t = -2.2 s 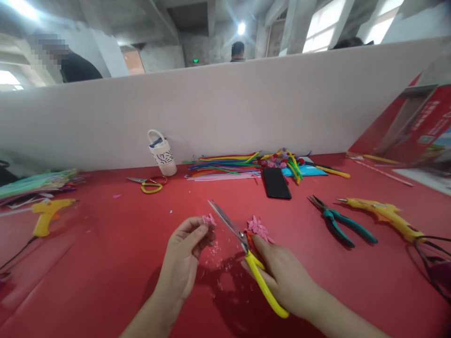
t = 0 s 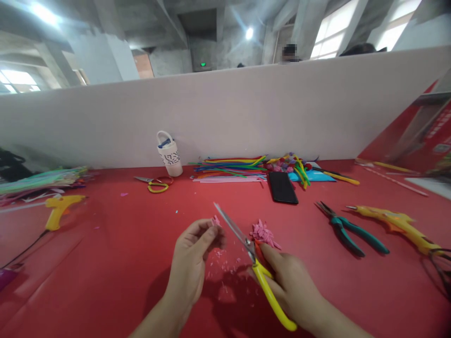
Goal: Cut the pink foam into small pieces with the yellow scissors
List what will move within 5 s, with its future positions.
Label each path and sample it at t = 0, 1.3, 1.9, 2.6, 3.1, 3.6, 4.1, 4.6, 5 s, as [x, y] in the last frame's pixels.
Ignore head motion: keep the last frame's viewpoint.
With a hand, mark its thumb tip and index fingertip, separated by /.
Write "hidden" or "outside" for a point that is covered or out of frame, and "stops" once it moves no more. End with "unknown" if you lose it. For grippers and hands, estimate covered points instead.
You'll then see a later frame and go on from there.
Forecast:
large scissors with yellow and red handles: [252, 252] [247, 248] [246, 253] [247, 253] [262, 242] [266, 241] [259, 248] [247, 254] [248, 253]
small pink foam piece: [215, 222] [212, 221] [210, 220] [210, 220] [236, 242] [259, 265] [234, 238] [211, 224] [210, 223]
left hand: [216, 229]/[217, 228] [213, 226]/[215, 227] [212, 226]/[215, 225] [211, 226]/[214, 225] [237, 247]/[238, 248] [258, 269]/[261, 274] [235, 244]/[234, 246] [212, 227]/[214, 225] [213, 227]/[214, 225]
right hand: [252, 267]/[263, 272] [250, 269]/[260, 265] [251, 269]/[259, 265] [251, 269]/[260, 268] [256, 258]/[261, 261] [257, 263]/[263, 266] [254, 267]/[270, 269] [247, 274]/[259, 268] [250, 270]/[260, 267]

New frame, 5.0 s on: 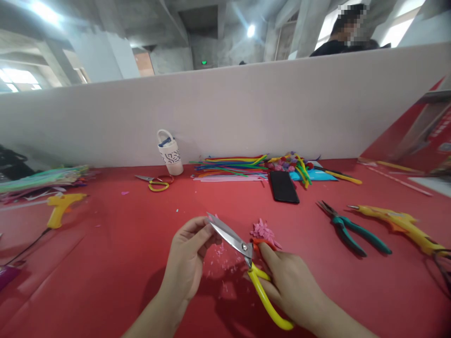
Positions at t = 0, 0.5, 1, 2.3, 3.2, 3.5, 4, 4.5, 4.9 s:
large scissors with yellow and red handles: [248, 253] [248, 254] [251, 251] [247, 251] [247, 251] [247, 251] [247, 250] [264, 241] [265, 238]
small pink foam piece: [211, 222] [211, 221] [213, 222] [212, 219] [210, 219] [210, 219] [208, 219] [241, 247] [257, 265]
left hand: [213, 226]/[214, 224] [212, 226]/[214, 225] [213, 226]/[215, 226] [215, 225]/[216, 226] [212, 224]/[215, 225] [212, 225]/[215, 224] [210, 224]/[213, 223] [242, 251]/[240, 250] [254, 273]/[255, 272]
right hand: [250, 269]/[260, 266] [252, 271]/[262, 268] [253, 267]/[267, 271] [247, 272]/[261, 267] [252, 267]/[260, 263] [253, 267]/[259, 262] [254, 266]/[263, 265] [255, 259]/[260, 260] [255, 260]/[260, 263]

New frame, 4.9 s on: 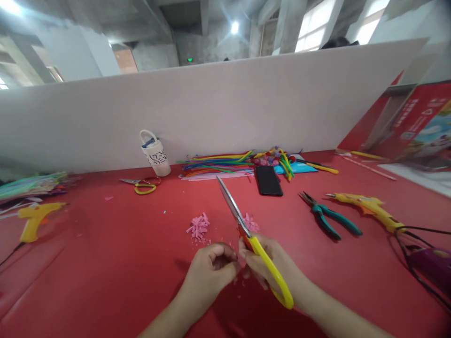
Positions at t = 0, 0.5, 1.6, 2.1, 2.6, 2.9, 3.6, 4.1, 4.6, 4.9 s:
large scissors with yellow and red handles: [247, 232] [253, 226] [236, 241] [231, 248] [232, 248] [231, 247] [250, 222] [260, 202] [254, 209] [251, 210]
small pink foam piece: [240, 259] [228, 246] [206, 226] [191, 219] [191, 219] [190, 218] [246, 244] hidden hidden hidden
left hand: [238, 266]/[238, 266] [233, 252]/[230, 255] [209, 231]/[208, 233] [194, 224]/[194, 227] [194, 224]/[194, 225] [193, 224]/[192, 225] [235, 261]/[234, 264] [196, 224]/[199, 229] [195, 231]/[196, 234] [192, 228]/[193, 232]
right hand: [238, 254]/[243, 257] [242, 243]/[247, 247] [240, 256]/[245, 255] [237, 264]/[242, 260] [239, 263]/[243, 261] [237, 260]/[243, 262] [248, 241]/[251, 245] [263, 221]/[262, 224] [256, 226]/[257, 230] [256, 228]/[258, 232]

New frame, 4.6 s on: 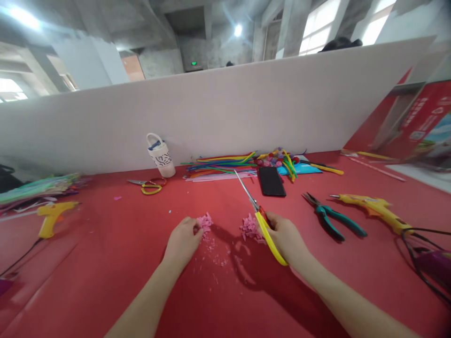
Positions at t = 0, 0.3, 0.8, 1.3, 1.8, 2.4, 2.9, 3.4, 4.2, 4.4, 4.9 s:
large scissors with yellow and red handles: [256, 208] [254, 210] [252, 213] [242, 231] [249, 224] [243, 235] [235, 243] stops
small pink foam piece: [198, 225] [196, 224] [189, 223] [233, 246] [244, 245] [227, 238] [198, 216] stops
left hand: [199, 229]/[201, 233] [196, 226]/[198, 230] [195, 222]/[196, 227] [230, 247]/[227, 240] [227, 254]/[232, 254] [229, 246]/[225, 246] [199, 221]/[200, 220] stops
right hand: [259, 226]/[260, 229] [259, 228]/[261, 232] [256, 229]/[259, 234] [241, 248]/[244, 251] [247, 246]/[250, 247] [240, 252]/[253, 254] [236, 260]/[247, 259] [239, 263]/[247, 260] [238, 263]/[246, 261] [237, 263]/[247, 262] [238, 259]/[251, 263]

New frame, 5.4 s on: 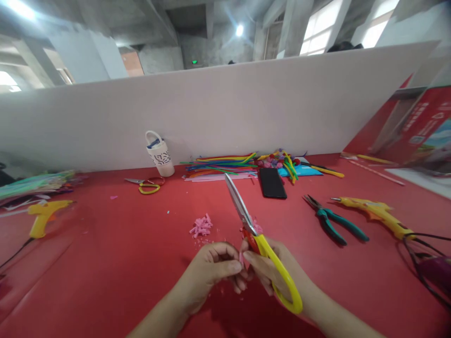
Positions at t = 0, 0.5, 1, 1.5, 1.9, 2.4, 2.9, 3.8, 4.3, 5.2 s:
large scissors with yellow and red handles: [253, 232] [251, 237] [243, 244] [236, 245] [237, 246] [237, 247] [244, 241] [249, 239] [234, 246] [236, 249]
small pink foam piece: [244, 257] [246, 262] [216, 232] [198, 219] [198, 220] [197, 221] [206, 226] [241, 261] [199, 220] [197, 221]
left hand: [242, 264]/[242, 265] [245, 265]/[244, 265] [219, 236]/[218, 239] [200, 223]/[204, 224] [201, 225]/[204, 224] [201, 224]/[203, 227] [212, 232]/[211, 234] [243, 264]/[242, 266] [201, 225]/[201, 226] [200, 227]/[201, 226]
right hand: [242, 251]/[242, 254] [244, 259]/[249, 261] [238, 263]/[253, 263] [237, 265]/[249, 256] [239, 262]/[250, 257] [240, 263]/[252, 259] [243, 254]/[252, 258] [243, 257]/[252, 261] [233, 270]/[247, 260] [238, 264]/[248, 260]

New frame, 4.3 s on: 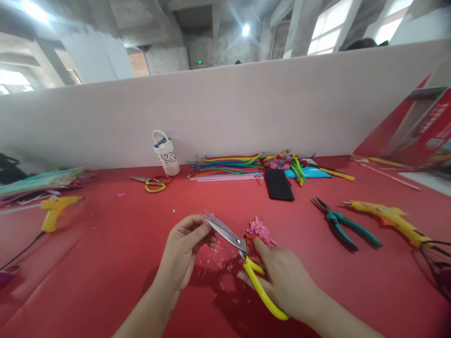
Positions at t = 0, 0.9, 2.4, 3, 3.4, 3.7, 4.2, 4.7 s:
large scissors with yellow and red handles: [242, 247] [243, 250] [258, 241] [258, 243] [259, 241] [265, 228] [256, 235] [258, 237]
small pink foam piece: [207, 220] [205, 221] [225, 236] [251, 263] [251, 258] [252, 258] [251, 260] [253, 262]
left hand: [209, 225]/[209, 226] [208, 226]/[209, 225] [228, 241]/[226, 243] [249, 259]/[255, 276] [253, 260]/[253, 275] [248, 269]/[243, 285] [248, 265]/[246, 266] [253, 269]/[248, 269]
right hand: [241, 271]/[254, 262] [245, 265]/[255, 262] [249, 256]/[259, 261] [252, 267]/[252, 266] [249, 263]/[249, 262] [253, 249]/[257, 254] [249, 255]/[256, 258] [251, 260]/[255, 261]

